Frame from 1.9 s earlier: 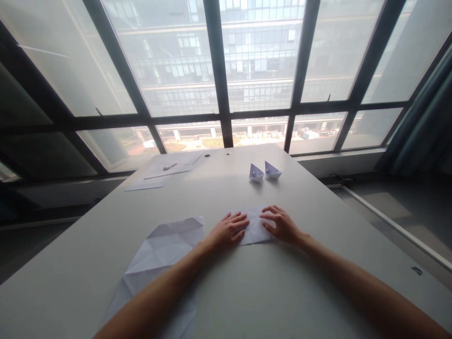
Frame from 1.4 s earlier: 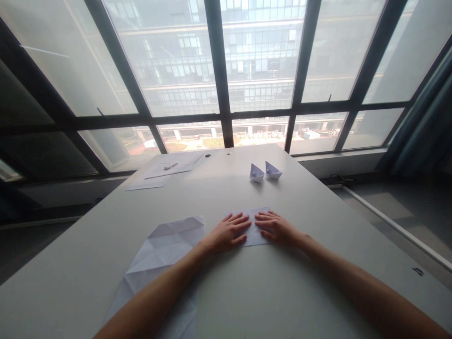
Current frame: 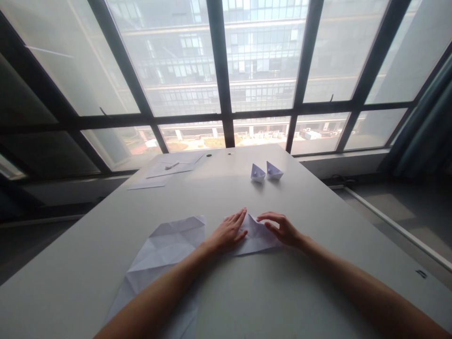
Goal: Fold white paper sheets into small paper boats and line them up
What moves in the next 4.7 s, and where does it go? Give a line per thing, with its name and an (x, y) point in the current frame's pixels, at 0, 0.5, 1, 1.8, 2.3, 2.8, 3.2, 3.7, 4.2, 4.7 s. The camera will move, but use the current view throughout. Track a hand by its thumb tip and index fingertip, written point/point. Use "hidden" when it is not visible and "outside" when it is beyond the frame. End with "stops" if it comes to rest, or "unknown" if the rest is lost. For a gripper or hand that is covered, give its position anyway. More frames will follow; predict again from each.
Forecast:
left hand: (246, 232)/(248, 210) (249, 236)/(255, 224) (249, 238)/(255, 220) stops
right hand: (265, 224)/(258, 220) (260, 232)/(257, 235) (262, 231)/(250, 223) stops

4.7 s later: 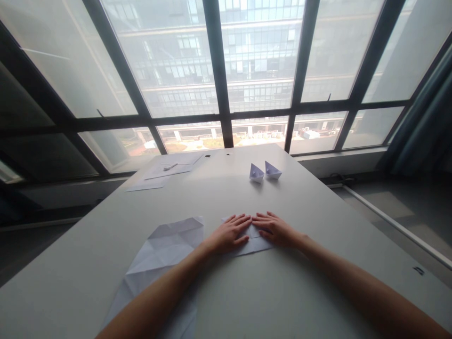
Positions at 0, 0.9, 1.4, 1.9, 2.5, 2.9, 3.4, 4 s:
right hand: (261, 233)/(249, 223) (265, 225)/(255, 214) (264, 224)/(259, 213) (267, 220)/(262, 210) (268, 220)/(264, 210) (265, 222)/(263, 212) unknown

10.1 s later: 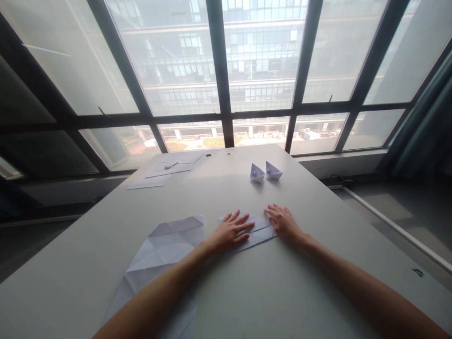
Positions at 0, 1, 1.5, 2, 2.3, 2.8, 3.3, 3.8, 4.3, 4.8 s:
left hand: (249, 237)/(255, 225) (248, 236)/(251, 219) (240, 223)/(242, 215) (238, 221)/(238, 206) (248, 233)/(255, 216) (248, 232)/(255, 232) (249, 239)/(255, 232) (245, 230)/(253, 231) (247, 233)/(254, 230) (247, 239)/(250, 218)
right hand: (271, 218)/(263, 211) (262, 232)/(255, 229) (263, 229)/(255, 225) (264, 227)/(256, 221) (264, 227)/(256, 221) (265, 227)/(256, 224) (264, 226)/(258, 228) (264, 228)/(257, 230) (260, 236)/(251, 231) (261, 236)/(253, 233)

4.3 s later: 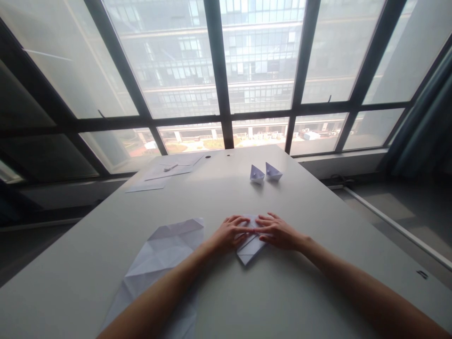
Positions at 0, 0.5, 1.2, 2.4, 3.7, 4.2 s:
left hand: (248, 235)/(255, 232) (248, 241)/(250, 220) (242, 234)/(252, 223) (247, 239)/(252, 222) (247, 234)/(251, 218) (248, 241)/(254, 225)

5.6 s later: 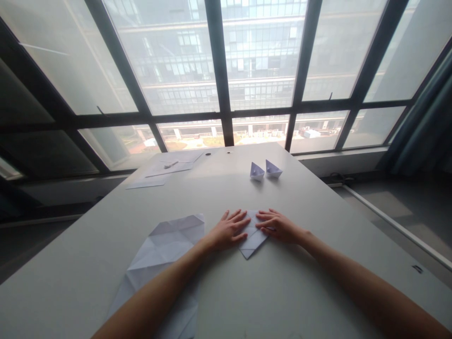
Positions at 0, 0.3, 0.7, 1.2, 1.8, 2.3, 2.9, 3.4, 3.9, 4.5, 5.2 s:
small white folded paper sheet: (253, 233) (253, 233) (254, 222) (253, 219) (253, 219) (253, 220) (253, 221) (254, 221) (252, 220) stops
left hand: (247, 236)/(252, 220) (246, 234)/(253, 224) (245, 228)/(251, 223) (248, 236)/(249, 217) (246, 233)/(248, 221) (242, 220)/(247, 216) (239, 221)/(245, 221) (248, 233)/(257, 228) (249, 237)/(258, 220) (250, 235)/(257, 219) (249, 233)/(252, 217)
right hand: (263, 230)/(254, 227) (263, 230)/(254, 227) (265, 224)/(258, 219) (263, 229)/(258, 218) (263, 230)/(258, 221) (266, 218)/(259, 215) (267, 218)/(262, 219) (264, 220)/(260, 223) (259, 237)/(250, 219) (258, 234)/(251, 217) (258, 233)/(252, 217)

